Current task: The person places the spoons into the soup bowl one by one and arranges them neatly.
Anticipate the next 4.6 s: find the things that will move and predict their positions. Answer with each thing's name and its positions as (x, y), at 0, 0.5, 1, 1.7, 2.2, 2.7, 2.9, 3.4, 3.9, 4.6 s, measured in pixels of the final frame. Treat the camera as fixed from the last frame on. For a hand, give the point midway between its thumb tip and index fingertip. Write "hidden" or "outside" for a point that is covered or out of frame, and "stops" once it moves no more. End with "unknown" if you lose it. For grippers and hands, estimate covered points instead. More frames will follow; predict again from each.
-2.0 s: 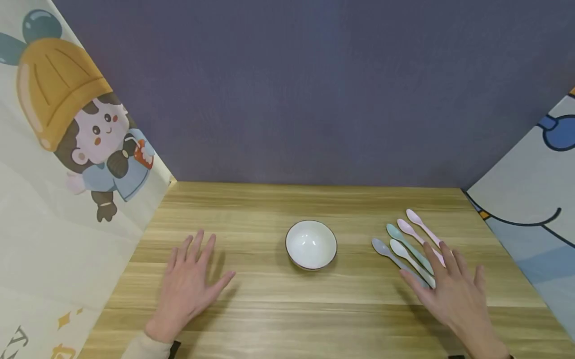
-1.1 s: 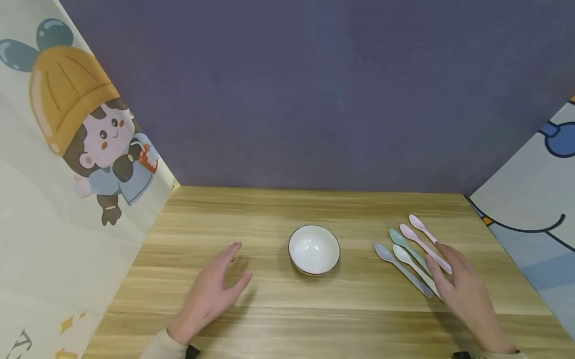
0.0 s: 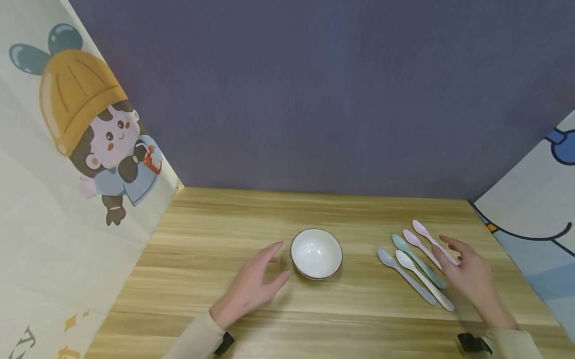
left hand: (287, 259) (297, 254) (300, 254) stops

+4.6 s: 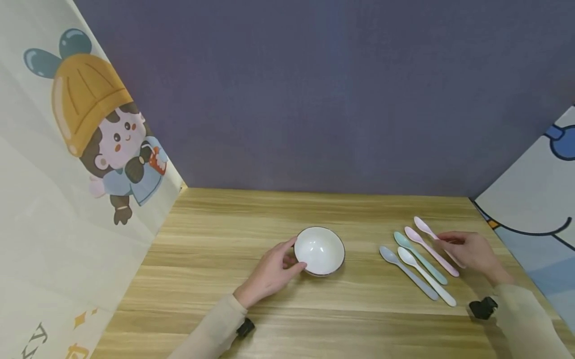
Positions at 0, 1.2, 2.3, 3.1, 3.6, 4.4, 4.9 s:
light pink plastic spoon: (437, 238) (420, 239) (405, 243) (396, 245) (389, 248) (374, 254) (365, 253)
right hand: (443, 241) (426, 245) (410, 248) (401, 251) (393, 254) (378, 259) (370, 258)

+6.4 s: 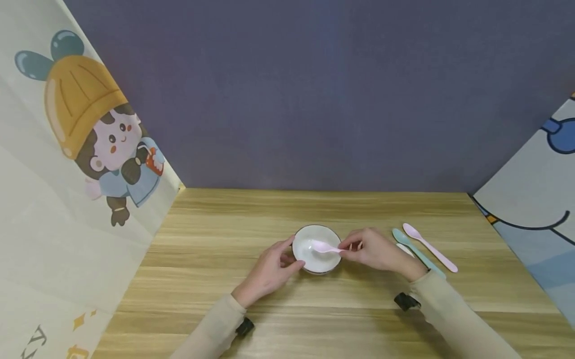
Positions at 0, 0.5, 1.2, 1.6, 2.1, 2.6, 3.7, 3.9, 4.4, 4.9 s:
right hand: (343, 255) (338, 255) (338, 254) (340, 250) (355, 243) (368, 237) (393, 238) (398, 238) (412, 239) (424, 240)

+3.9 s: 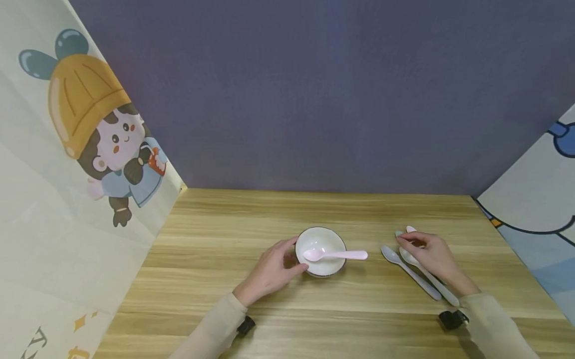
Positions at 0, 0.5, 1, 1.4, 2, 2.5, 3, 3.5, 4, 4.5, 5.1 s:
pink plastic spoon: (432, 250) (432, 250) (432, 250) (432, 250) (432, 250) (432, 250) (432, 249) (433, 250) (433, 249) (430, 246) (419, 245)
right hand: (402, 241) (416, 241) (428, 243) (435, 243) (441, 243) (437, 246) (435, 248) (436, 249) (435, 250) (431, 247) (421, 247)

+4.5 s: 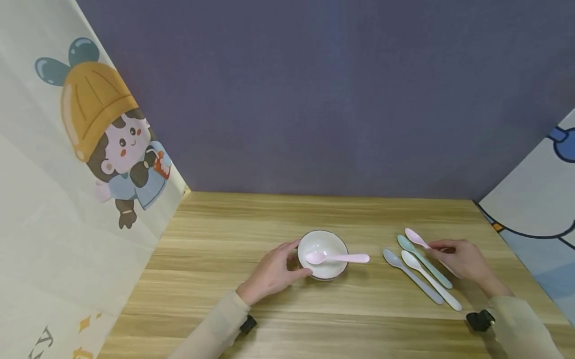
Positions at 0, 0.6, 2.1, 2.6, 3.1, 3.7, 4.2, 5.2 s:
pink plastic spoon: (431, 249) (421, 248) (387, 250) (382, 249) (375, 250) (364, 250) (353, 250) (341, 254)
right hand: (433, 251) (423, 250) (389, 253) (384, 252) (375, 253) (365, 255) (354, 256) (341, 259)

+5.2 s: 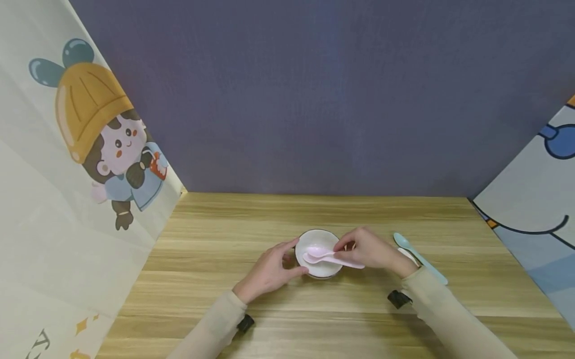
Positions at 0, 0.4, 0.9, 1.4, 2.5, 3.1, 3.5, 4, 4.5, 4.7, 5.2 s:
right hand: (338, 257) (335, 258) (334, 259) (337, 256) (362, 249) (383, 246) (395, 246) (410, 247) (419, 249) (423, 252) (421, 255)

